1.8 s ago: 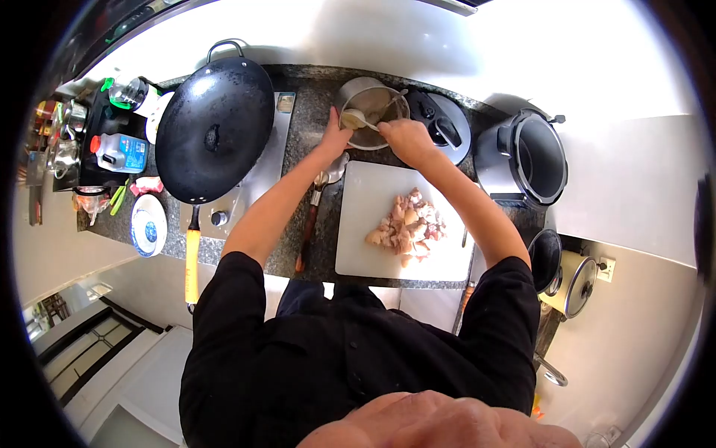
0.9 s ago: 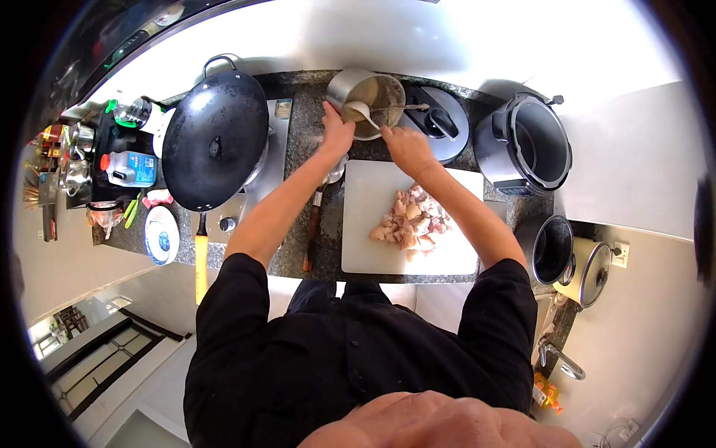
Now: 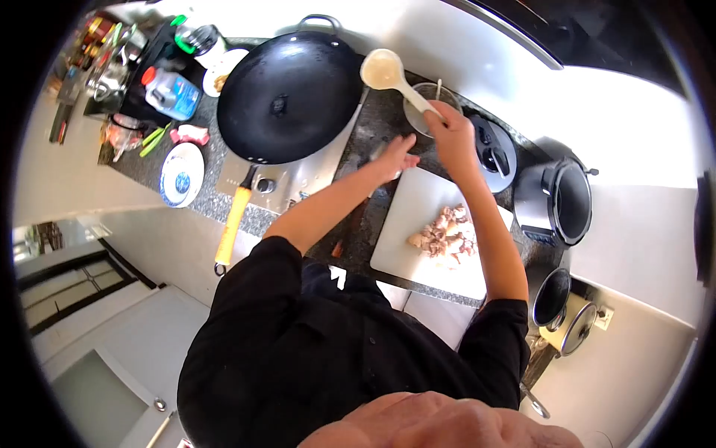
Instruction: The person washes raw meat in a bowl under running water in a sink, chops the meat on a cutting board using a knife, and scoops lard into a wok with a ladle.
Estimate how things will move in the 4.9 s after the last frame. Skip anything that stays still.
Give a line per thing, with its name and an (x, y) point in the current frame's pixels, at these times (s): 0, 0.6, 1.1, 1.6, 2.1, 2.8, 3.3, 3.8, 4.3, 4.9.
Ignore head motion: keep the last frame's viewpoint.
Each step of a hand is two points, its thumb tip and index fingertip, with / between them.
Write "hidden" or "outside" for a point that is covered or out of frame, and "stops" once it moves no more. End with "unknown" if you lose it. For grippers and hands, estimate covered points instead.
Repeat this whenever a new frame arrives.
white plastic ladle: (396, 82) (326, 91) (393, 76) (448, 116) (433, 122) (436, 109) (426, 125) (454, 99) (317, 108) (337, 104)
left hand: (411, 136)/(411, 142) (318, 199)/(330, 197) (312, 205)/(322, 203) (324, 206)/(332, 202) (336, 210)/(342, 205) (422, 122)/(402, 101) (420, 125)/(416, 105) (396, 157)/(387, 136) (279, 240)/(285, 228) (214, 246)/(219, 234)
right hand: (428, 112)/(426, 106) (336, 104)/(336, 101) (419, 99)/(421, 106) (462, 126)/(465, 130) (446, 120)/(449, 123) (447, 98)/(451, 100) (441, 129)/(439, 131) (482, 127)/(475, 124) (345, 131)/(338, 123) (340, 121)/(340, 116)

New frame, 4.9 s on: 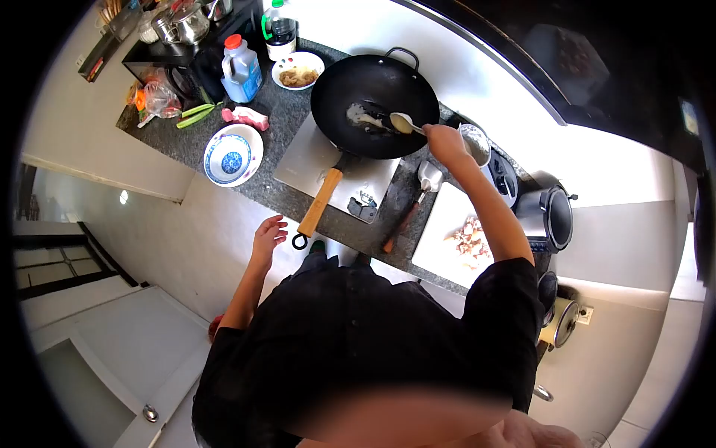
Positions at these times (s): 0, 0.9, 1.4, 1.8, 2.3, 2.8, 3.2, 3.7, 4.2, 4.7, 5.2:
white plastic ladle: (407, 124) (469, 156) stops
cleaver with wooden handle: (504, 285) (504, 285) (504, 285) (504, 285) (504, 285) (504, 285) (511, 285) (510, 281) (517, 286) (512, 328) (488, 402)
left hand: (277, 227)/(282, 217) (281, 230)/(285, 224) (300, 206)/(314, 207) (261, 191)/(277, 195) (271, 219)/(284, 226) (383, 249)/(388, 253) (449, 280)/(446, 278) (450, 278)/(447, 275) (452, 273)/(449, 272) (468, 297)/(466, 298) (496, 353)/(498, 353)
right hand: (431, 137)/(429, 133) (452, 176)/(447, 173) (432, 252)/(428, 245) (419, 250)/(414, 247) (363, 264)/(360, 259) (448, 319)/(447, 314) (496, 310)/(499, 311) (492, 307)/(498, 304) (498, 308)/(495, 312) (487, 343)/(483, 345) (468, 405)/(463, 409)

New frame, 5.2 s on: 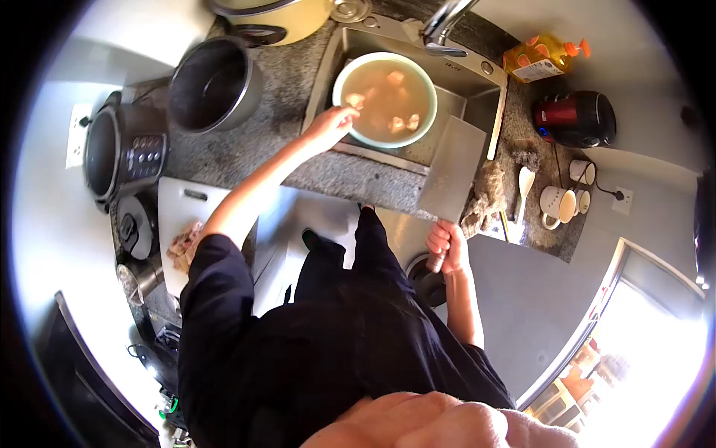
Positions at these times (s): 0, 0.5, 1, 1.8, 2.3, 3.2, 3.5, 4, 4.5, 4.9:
cleaver with wooden handle: (451, 174) (484, 157) (440, 139) (216, 300) (188, 281) (187, 288) (174, 292) (175, 318) (173, 302) (158, 309)
handful of raw meat: hidden (368, 117) (352, 91) (170, 323) (180, 321) (187, 305) (183, 301) (188, 313) (190, 314) (193, 307)
left hand: (351, 127)/(355, 115) (370, 116)/(372, 106) (359, 94)/(366, 96) (179, 320)/(179, 313) (182, 312)/(183, 302) (199, 298)/(185, 299) (185, 291)/(180, 291) (198, 304)/(189, 307) (199, 307)/(193, 307) (199, 299)/(192, 300)
right hand: (444, 220)/(450, 235) (476, 206)/(482, 218) (449, 193)/(461, 204) (244, 284)/(248, 280) (212, 262)/(217, 260) (217, 278)/(223, 273) (201, 284)/(213, 280) (189, 312)/(207, 308) (190, 298)/(206, 293) (174, 307)/(193, 303)

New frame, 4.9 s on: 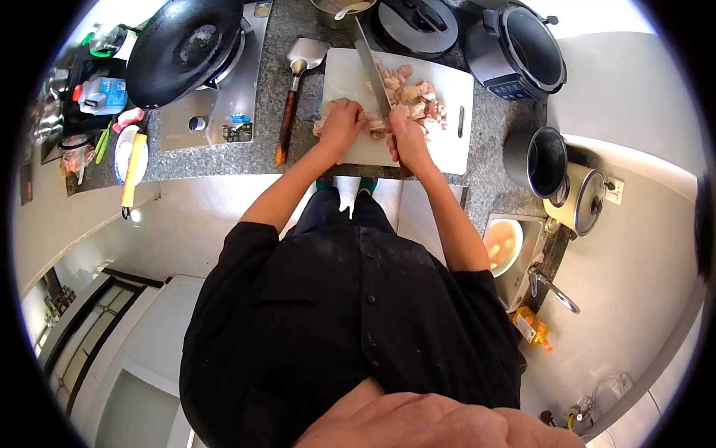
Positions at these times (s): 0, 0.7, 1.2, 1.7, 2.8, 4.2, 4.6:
cleaver with wooden handle: (373, 71) (345, 90) (386, 124) (381, 117) (354, 120) (458, 209) (496, 287)
handful of raw meat: (365, 121) (332, 116) (324, 119) (346, 116) (346, 119) hidden hidden
left hand: (361, 122)/(357, 110) (354, 120)/(355, 114) (325, 73)/(327, 69) (345, 127)/(343, 111) (346, 126)/(339, 111) (418, 136)/(430, 116) (500, 246)/(506, 248)
right hand: (394, 113)/(389, 135) (359, 130)/(367, 148) (412, 169)/(405, 188) (404, 155)/(399, 178) (381, 158)/(384, 179) (450, 251)/(430, 253) (479, 312)/(465, 307)

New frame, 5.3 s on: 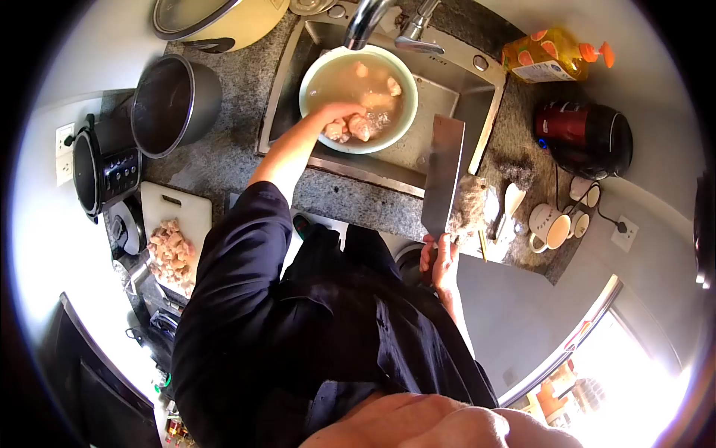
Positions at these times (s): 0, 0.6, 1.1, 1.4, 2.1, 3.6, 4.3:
cleaver with wooden handle: (443, 179) (395, 155) (249, 234) (212, 311) (188, 287) (176, 311) (158, 311)
handful of raw meat: (350, 128) (309, 106) (184, 287) (194, 329) (184, 295) (192, 296) (191, 292)
left hand: (364, 118)/(363, 122) (306, 87)/(320, 81) (162, 275)/(168, 266) (178, 332)/(179, 324) (175, 299)/(172, 295) (185, 297)/(185, 298) (184, 296)/(182, 295)
right hand: (447, 233)/(425, 240) (417, 214)/(403, 227) (286, 257)/(303, 252) (235, 313)/(245, 308) (211, 294)/(217, 294) (182, 311)/(197, 297) (165, 307)/(181, 304)

